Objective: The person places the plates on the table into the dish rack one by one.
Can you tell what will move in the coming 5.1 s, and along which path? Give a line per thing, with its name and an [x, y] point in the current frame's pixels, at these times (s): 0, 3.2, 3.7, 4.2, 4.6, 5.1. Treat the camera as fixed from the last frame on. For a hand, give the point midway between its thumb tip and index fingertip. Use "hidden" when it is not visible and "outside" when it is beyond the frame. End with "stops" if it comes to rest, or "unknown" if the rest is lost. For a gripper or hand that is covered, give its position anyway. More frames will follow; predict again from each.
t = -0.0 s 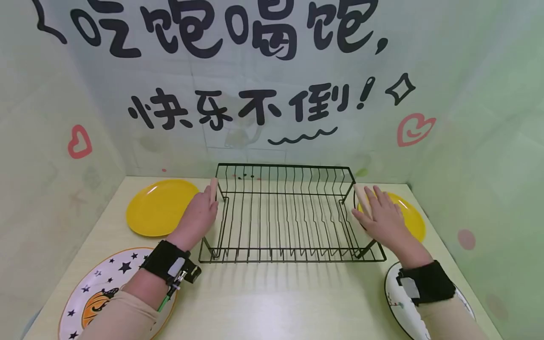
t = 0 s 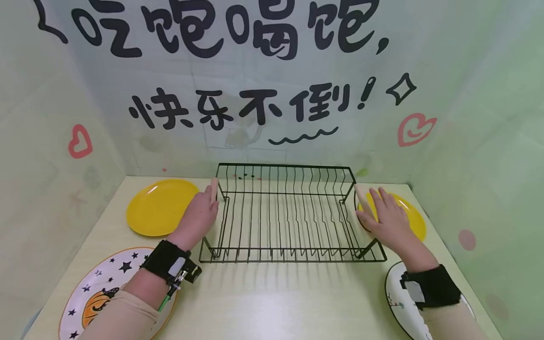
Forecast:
white floral plate with dark rim: [428, 304] hidden hidden [454, 235] [435, 212] [398, 197]

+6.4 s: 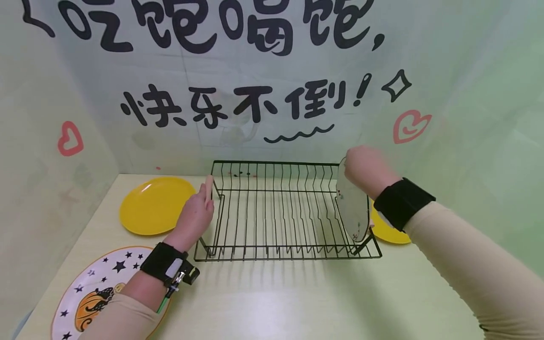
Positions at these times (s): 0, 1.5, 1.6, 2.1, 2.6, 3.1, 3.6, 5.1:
white floral plate with dark rim: [353, 199] [347, 207] [343, 207] stops
left hand: [207, 190] [208, 191] [208, 191] [208, 190] [208, 190] [208, 190] [209, 190] [188, 193]
right hand: [349, 170] [329, 177] [326, 177] [323, 178] unknown

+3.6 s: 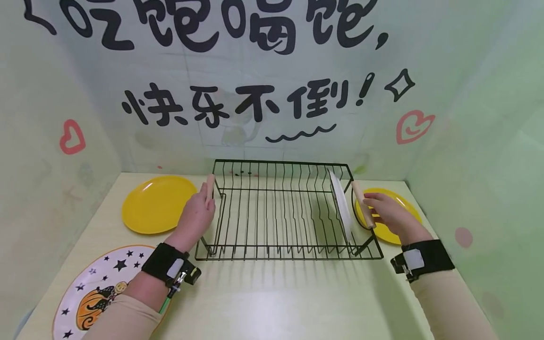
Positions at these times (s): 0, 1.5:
left hand: [210, 189] [189, 193]

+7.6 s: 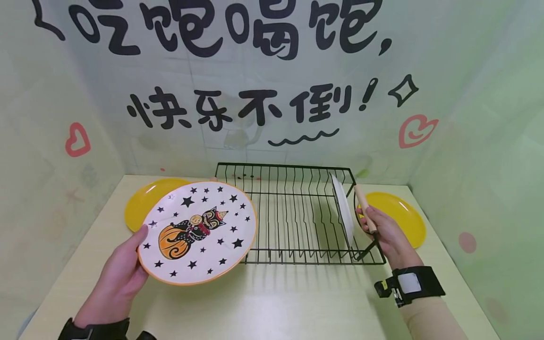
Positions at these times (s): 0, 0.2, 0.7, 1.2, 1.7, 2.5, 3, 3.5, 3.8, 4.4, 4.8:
Halloween cat plate with stars and orange rim: hidden [209, 233] [228, 240] [232, 240] [238, 240] [247, 236] [248, 237] [251, 236] [254, 234] [265, 231] [265, 235]
right hand: [357, 204] [357, 203] [357, 204] [363, 201] [350, 194] [287, 221] [286, 222] [290, 220] [293, 220] [305, 220] [304, 221]

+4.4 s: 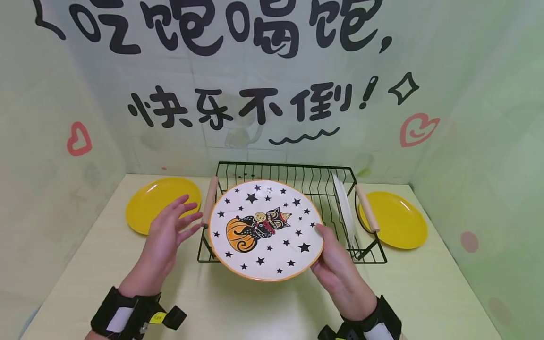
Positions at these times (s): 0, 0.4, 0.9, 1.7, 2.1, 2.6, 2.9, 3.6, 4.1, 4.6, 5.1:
Halloween cat plate with stars and orange rim: [266, 230] [266, 234] [267, 237] [278, 223] [297, 203] [316, 192] [328, 186] [330, 176] [321, 181] [321, 186] [322, 194]
left hand: [188, 197] [200, 193] [210, 195] stops
right hand: [306, 219] [305, 220] [305, 221] [312, 205] [325, 185] [337, 170] [340, 159] [336, 147] [318, 156] [310, 159] [308, 164]

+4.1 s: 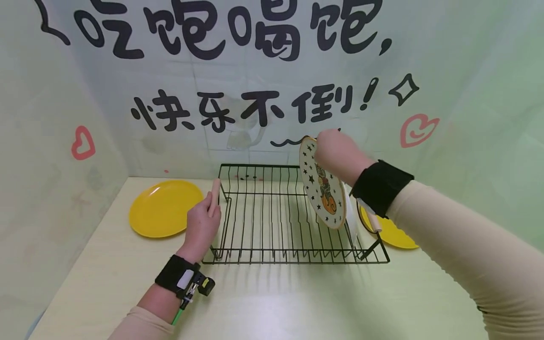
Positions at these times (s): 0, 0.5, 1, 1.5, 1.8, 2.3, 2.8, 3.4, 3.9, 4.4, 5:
Halloween cat plate with stars and orange rim: [323, 182] [323, 187] [323, 195] [324, 202] [323, 204] [321, 207] [316, 207] stops
right hand: [319, 157] [311, 160] [309, 166] [308, 172] [308, 175] [305, 180] [296, 183] [293, 176] [324, 162] [355, 187] [361, 205]

